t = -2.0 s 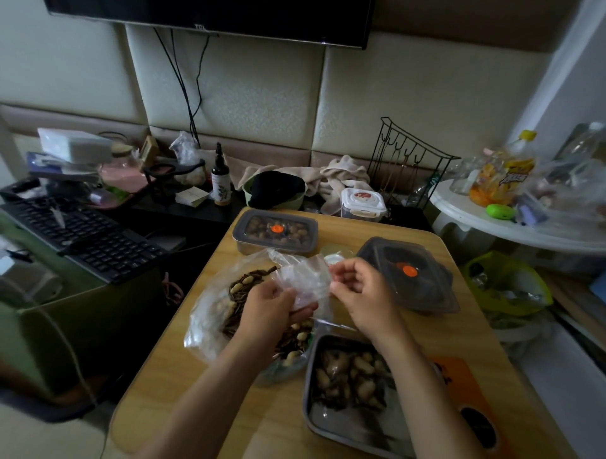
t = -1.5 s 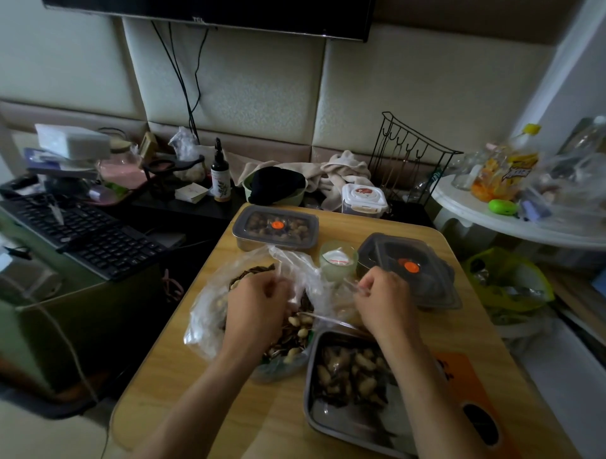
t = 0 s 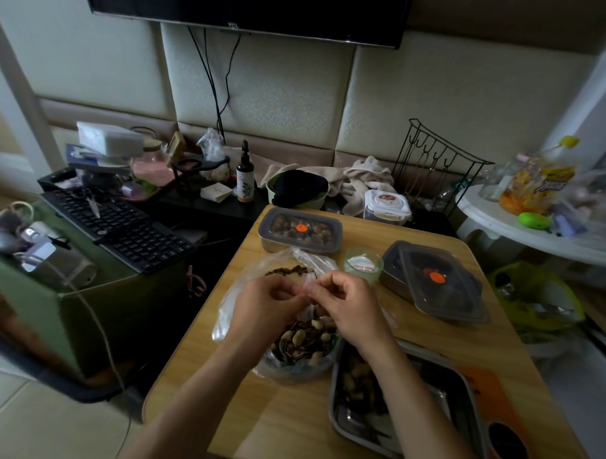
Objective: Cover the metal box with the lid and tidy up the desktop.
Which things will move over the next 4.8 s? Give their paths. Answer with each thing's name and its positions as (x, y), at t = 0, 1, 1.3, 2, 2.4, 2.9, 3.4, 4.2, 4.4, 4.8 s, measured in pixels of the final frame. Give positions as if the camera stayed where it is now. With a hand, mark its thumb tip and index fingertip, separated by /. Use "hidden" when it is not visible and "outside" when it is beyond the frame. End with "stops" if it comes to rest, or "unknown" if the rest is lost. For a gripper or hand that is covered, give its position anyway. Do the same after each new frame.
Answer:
small clear zip bag: (308, 295) (296, 290) (302, 289) (306, 289) (308, 299) (306, 300) (298, 298) (297, 310) (299, 315) (302, 317)
left hand: (310, 296)/(303, 297) (283, 291)/(284, 283) (298, 292)/(299, 287) (300, 292)/(299, 282) (318, 303)/(322, 276) (318, 312)/(307, 285) (311, 305)/(301, 292) (303, 313)/(291, 309) (310, 322)/(300, 312) (313, 326)/(301, 313)
right hand: (306, 283)/(307, 289) (303, 285)/(312, 282) (300, 283)/(302, 286) (309, 286)/(296, 292) (313, 289)/(307, 290) (320, 275)/(316, 288) (301, 297)/(294, 287) (355, 310)/(355, 315) (353, 314)/(364, 320) (351, 314)/(366, 311)

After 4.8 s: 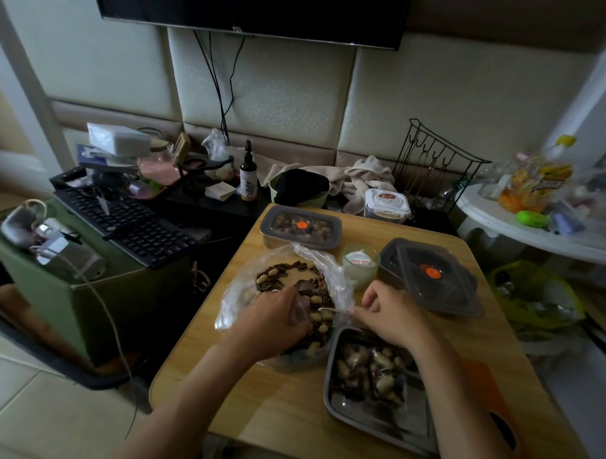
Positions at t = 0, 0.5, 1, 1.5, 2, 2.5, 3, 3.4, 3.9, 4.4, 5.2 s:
small clear zip bag: (300, 309) (304, 308) (304, 304) (298, 301) (293, 291) (298, 280) (299, 285) (285, 284) (278, 286) (251, 284) (247, 284)
metal spoon: (338, 310) (352, 317) (374, 296) (371, 282) (353, 279) (345, 270) (344, 278) (353, 280) (340, 283) (327, 286) (313, 291)
left hand: (311, 317)/(300, 306) (317, 312)/(297, 297) (316, 310)/(296, 299) (308, 304)/(287, 291) (313, 299)/(285, 291) (319, 279)/(296, 271) (324, 281)/(300, 277) (294, 284)/(284, 283) (286, 286)/(276, 285) (259, 285)/(242, 281) (256, 285)/(253, 308)
right hand: (348, 307)/(362, 304) (378, 328)/(383, 316) (405, 286)/(408, 277) (406, 257)/(385, 275) (376, 262)/(358, 270) (360, 271)/(350, 267) (363, 272)/(349, 274) (417, 252)/(393, 269) (364, 269)/(359, 276) (338, 284)/(329, 280) (327, 279)/(319, 285)

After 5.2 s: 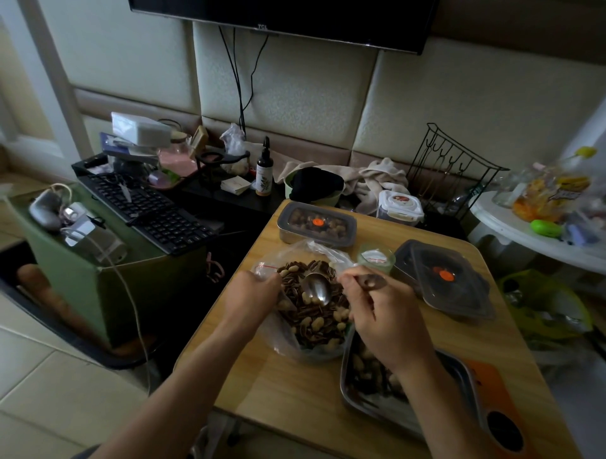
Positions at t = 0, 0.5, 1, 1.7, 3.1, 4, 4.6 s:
small clear zip bag: (268, 275) (282, 257) (267, 267) (306, 280) (312, 275) (298, 273) (291, 281)
metal spoon: (336, 284) (339, 286) (362, 286) (388, 273) (356, 269) (385, 269) (350, 274)
left hand: (275, 277)/(273, 298) (295, 256)/(297, 276) (273, 266)/(263, 269) (318, 294)/(307, 282) (331, 279)/(305, 269) (308, 273)/(293, 263) (300, 285)/(285, 271)
right hand: (351, 273)/(341, 279) (352, 268)/(343, 285) (380, 267)/(362, 281) (432, 255)/(405, 265) (371, 266)/(361, 265) (406, 257)/(390, 267) (374, 255)/(354, 267)

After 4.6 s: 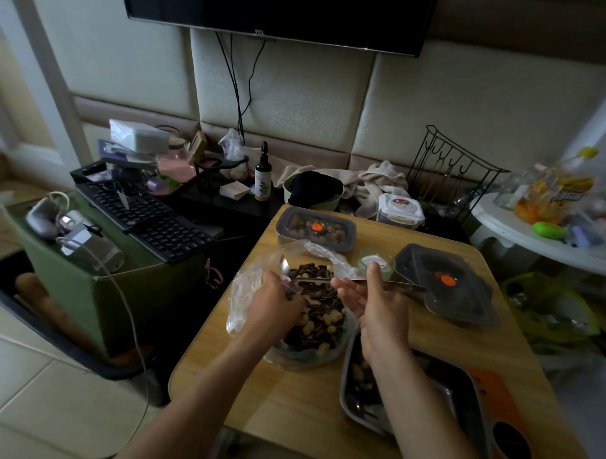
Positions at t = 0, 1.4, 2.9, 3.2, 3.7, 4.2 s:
small clear zip bag: (289, 289) (297, 291) (300, 281) (290, 275) (289, 278) (292, 283)
metal spoon: (348, 281) (363, 277) (352, 273) (367, 277) (360, 290) (352, 283)
left hand: (298, 293)/(283, 278) (304, 297)/(287, 286) (318, 276)/(298, 267) (302, 268)/(295, 268) (297, 276)/(288, 267) (302, 284)/(284, 278)
right hand: (373, 262)/(353, 274) (389, 260)/(371, 268) (369, 271)/(356, 269) (384, 265)/(373, 269) (385, 268)/(369, 283) (368, 269)/(354, 278)

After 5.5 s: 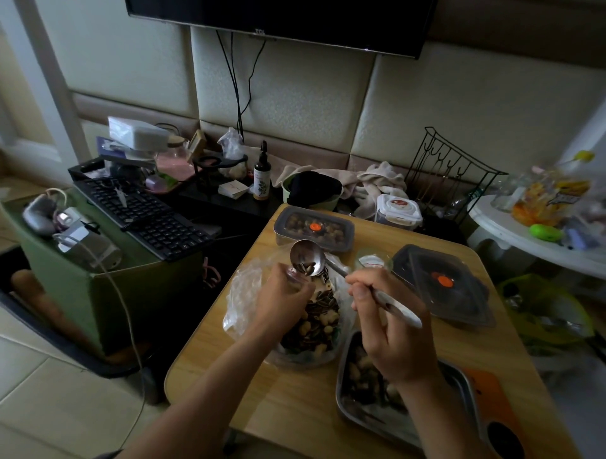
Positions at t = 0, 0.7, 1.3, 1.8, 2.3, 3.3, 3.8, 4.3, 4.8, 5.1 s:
small clear zip bag: (299, 279) (295, 280) (280, 277) (283, 281) (283, 282) (297, 278) (296, 281) (292, 283) (299, 283) (308, 286)
metal spoon: (347, 276) (352, 278) (346, 292) (354, 296) (359, 300) (341, 277) (339, 281) (371, 277) (364, 302) (338, 306)
left hand: (312, 279)/(297, 269) (312, 273)/(297, 265) (285, 269)/(284, 272) (291, 274)/(283, 274) (291, 274)/(283, 276) (310, 278)/(294, 269) (311, 282)/(290, 268) (298, 281)/(290, 268) (304, 289)/(296, 267) (309, 303)/(309, 269)
right hand: (363, 280)/(349, 282) (371, 277)/(357, 278) (363, 275)/(351, 291) (376, 270)/(361, 288) (381, 270)/(364, 292) (359, 275)/(346, 276) (352, 280)/(343, 279) (395, 265)/(378, 271) (384, 295)/(374, 313) (354, 291)/(347, 303)

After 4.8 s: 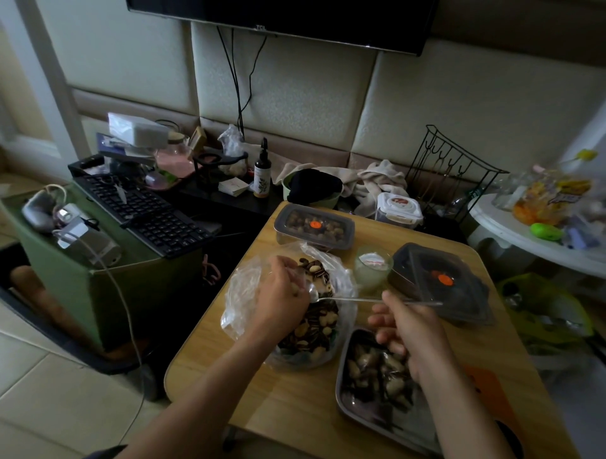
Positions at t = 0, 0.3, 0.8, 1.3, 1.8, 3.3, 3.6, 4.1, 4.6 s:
small clear zip bag: (299, 281) (308, 284) (313, 291) (325, 292) (322, 298) (318, 295) (324, 295) stops
metal spoon: (365, 300) (339, 303) (414, 319) stops
left hand: (304, 286)/(296, 264) (309, 300)/(309, 266) (319, 304)/(313, 263) (334, 292)/(333, 281) (330, 290)/(334, 287) (335, 288)/(337, 286) (328, 281)/(337, 282) (330, 277)/(338, 284) (329, 276)/(337, 283)
right hand: (384, 293)/(374, 311) (354, 289)/(347, 301) (327, 295)/(319, 298) (348, 277)/(339, 279) (337, 289)/(338, 292) (338, 282)/(338, 287) (343, 279)/(344, 287) (341, 282)/(339, 287) (341, 282)/(339, 289)

